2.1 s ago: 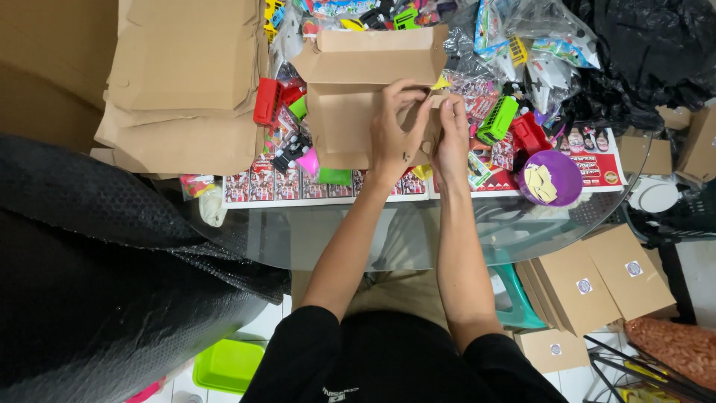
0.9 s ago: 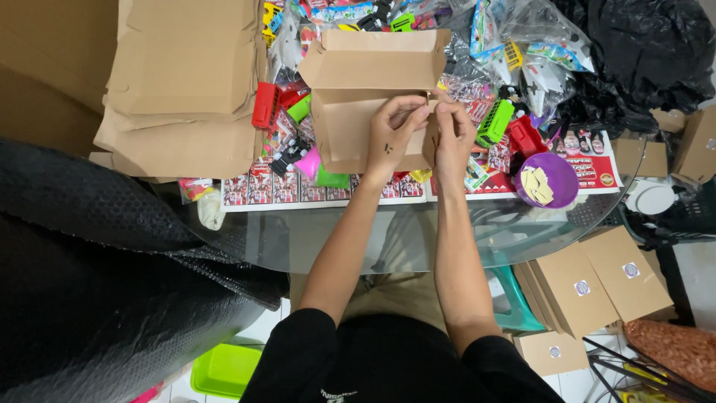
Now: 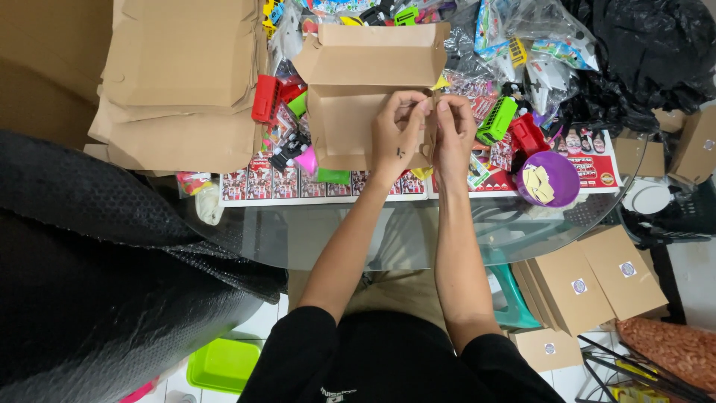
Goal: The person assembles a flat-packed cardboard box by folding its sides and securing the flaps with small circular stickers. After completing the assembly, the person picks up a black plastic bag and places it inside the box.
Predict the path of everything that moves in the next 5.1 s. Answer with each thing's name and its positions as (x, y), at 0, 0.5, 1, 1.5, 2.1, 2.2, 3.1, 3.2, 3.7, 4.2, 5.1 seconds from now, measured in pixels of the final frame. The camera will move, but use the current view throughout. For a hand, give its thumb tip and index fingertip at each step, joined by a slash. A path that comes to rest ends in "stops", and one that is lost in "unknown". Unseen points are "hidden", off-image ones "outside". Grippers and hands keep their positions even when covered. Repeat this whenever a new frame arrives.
brown cardboard box with hinged lid: (368, 93) (412, 87) (425, 83) (430, 68) (455, 89) (458, 92) (456, 89) (456, 90) (456, 88) (458, 89) (439, 91)
left hand: (423, 102)/(423, 99) (345, 92)/(359, 96) (361, 88)/(363, 66) (381, 100)/(371, 83) (402, 110)/(406, 106) (402, 107)/(402, 105) (399, 108)/(398, 105) (399, 107)/(397, 104) (403, 109)/(400, 106) (399, 107)/(402, 107) (396, 106)/(398, 102)
right hand: (442, 103)/(438, 99) (473, 98)/(473, 92) (487, 97)/(499, 84) (405, 119)/(392, 101) (416, 108)/(416, 96) (419, 109)/(430, 93) (417, 108)/(419, 101) (416, 106)/(418, 99) (415, 106)/(415, 99) (421, 104)/(416, 97) (401, 113)/(394, 113)

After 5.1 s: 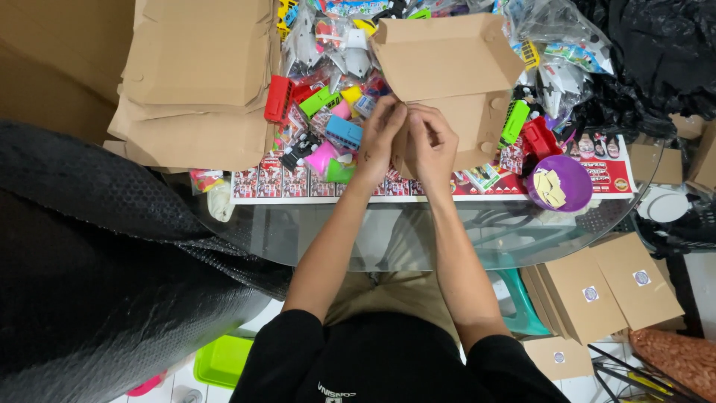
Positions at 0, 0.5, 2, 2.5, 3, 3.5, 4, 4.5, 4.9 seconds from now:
brown cardboard box with hinged lid: (450, 93) (442, 95) (414, 95) (388, 123) (393, 138) (397, 145) (400, 138) (395, 128) (380, 149)
left hand: (406, 107)/(409, 103) (401, 105)/(392, 88) (358, 99)/(354, 83) (330, 93)/(314, 62) (330, 85)/(323, 55) (331, 90)/(336, 79) (335, 100)/(332, 84) (495, 138)/(490, 91) (465, 107)/(450, 99)
right hand: (412, 114)/(405, 114) (392, 126)/(387, 124) (477, 102)/(497, 86) (443, 111)/(454, 86) (462, 101)/(469, 81) (467, 114)/(469, 93) (464, 110)/(473, 91) (479, 111)/(483, 94) (465, 103)/(464, 106)

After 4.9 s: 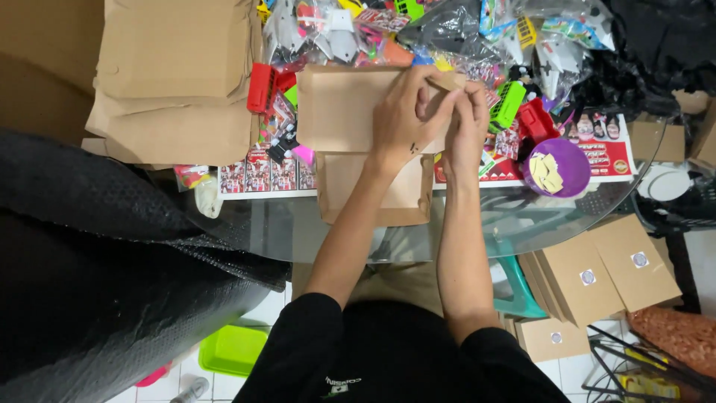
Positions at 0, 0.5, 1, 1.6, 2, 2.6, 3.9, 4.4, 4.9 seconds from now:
brown cardboard box with hinged lid: (367, 142) (365, 142) (367, 142) (367, 137) (368, 137) (365, 138) (366, 140) (362, 136) (365, 121)
left hand: (454, 96)/(438, 87) (441, 90)/(442, 71) (445, 90)/(422, 62) (441, 87)/(416, 70) (439, 87)/(422, 68) (435, 87)/(415, 67) (452, 93)/(442, 83) (441, 89)/(433, 95) (416, 83)/(413, 57)
right hand: (455, 90)/(454, 93) (452, 89)/(450, 88) (464, 91)/(455, 87) (460, 93)/(450, 80) (456, 94)/(451, 80) (454, 93)/(449, 80) (452, 93)/(457, 82) (443, 97)/(440, 87) (426, 101)/(438, 63)

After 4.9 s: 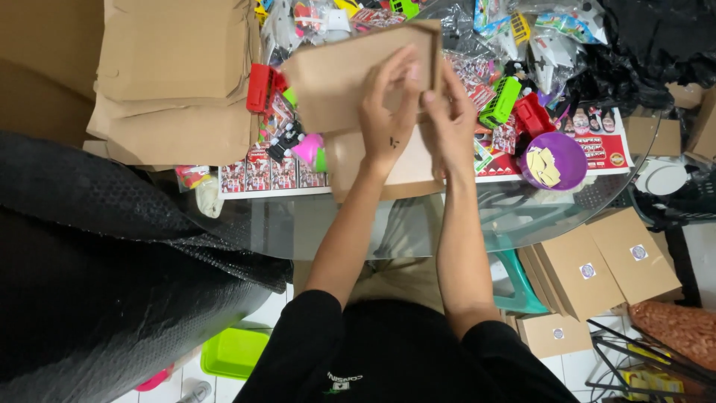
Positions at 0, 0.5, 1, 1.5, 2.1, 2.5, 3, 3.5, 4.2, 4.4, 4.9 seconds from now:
brown cardboard box with hinged lid: (364, 115) (407, 108) (402, 111) (434, 122) (423, 100) (430, 104) (436, 107) (445, 110) stops
left hand: (413, 75)/(410, 50) (318, 57)/(309, 18) (315, 69)/(314, 41) (361, 75)/(364, 73) (347, 75)/(356, 69) (361, 77)/(368, 78) (362, 77)/(361, 84) (373, 79)/(372, 83) (368, 75)/(369, 85) (370, 76)/(371, 83) (375, 77)/(374, 74)
right hand: (424, 94)/(435, 57) (480, 80)/(485, 57) (438, 82)/(435, 63) (384, 92)/(380, 55) (359, 75)/(359, 54) (382, 76)/(374, 73) (380, 80)/(379, 72) (389, 79)/(389, 69) stops

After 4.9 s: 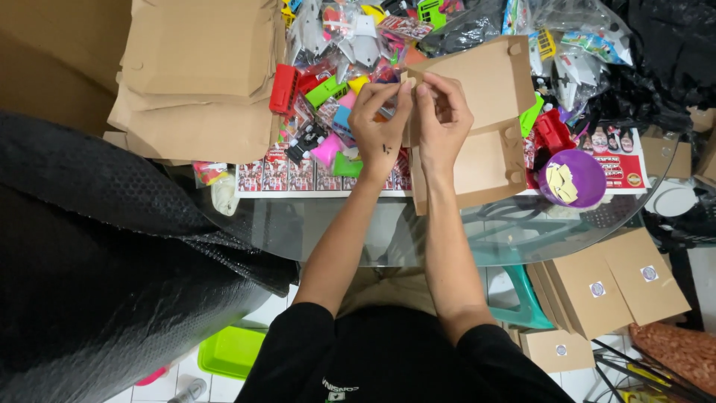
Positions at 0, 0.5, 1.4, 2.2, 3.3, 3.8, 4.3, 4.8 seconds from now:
brown cardboard box with hinged lid: (478, 124) (476, 121) (464, 122) (465, 124) (470, 130) (465, 129) (452, 127) (453, 130)
left hand: (409, 86)/(408, 83) (405, 86)/(405, 83) (383, 81)/(384, 87) (385, 78)/(388, 74) (396, 90)/(411, 76) (384, 92)/(392, 84) (370, 88)/(383, 84) (365, 88)/(385, 89)
right hand: (422, 87)/(424, 76) (420, 87)/(423, 77) (399, 84)/(403, 73) (404, 78)/(407, 67) (406, 93)/(407, 89) (403, 93)/(417, 88) (386, 98)/(384, 96) (385, 95)/(381, 97)

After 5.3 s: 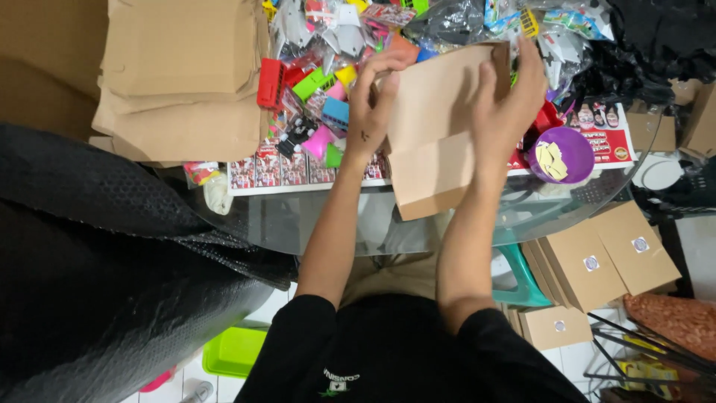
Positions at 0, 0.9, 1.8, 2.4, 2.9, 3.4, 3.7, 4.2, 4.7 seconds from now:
brown cardboard box with hinged lid: (434, 130) (406, 135) (362, 145) stops
black plastic bag: hidden hidden outside outside outside outside (692, 0) (569, 89) (363, 116)
left hand: (396, 75)/(406, 67) (365, 82)/(366, 50) (590, 135)/(607, 125) (643, 42)/(651, 17) (675, 35)/(662, 13) (696, 5)/outside (597, 50)/(576, 48) (445, 90)/(423, 66) (344, 123)/(338, 108)
right hand: (489, 61)/(521, 37) (491, 77)/(492, 60) (592, 119)/(594, 104) (661, 40)/(663, 24) (632, 48)/(636, 37) outside (695, 82)/outside (585, 63)/(590, 76) (379, 112)/(381, 69)

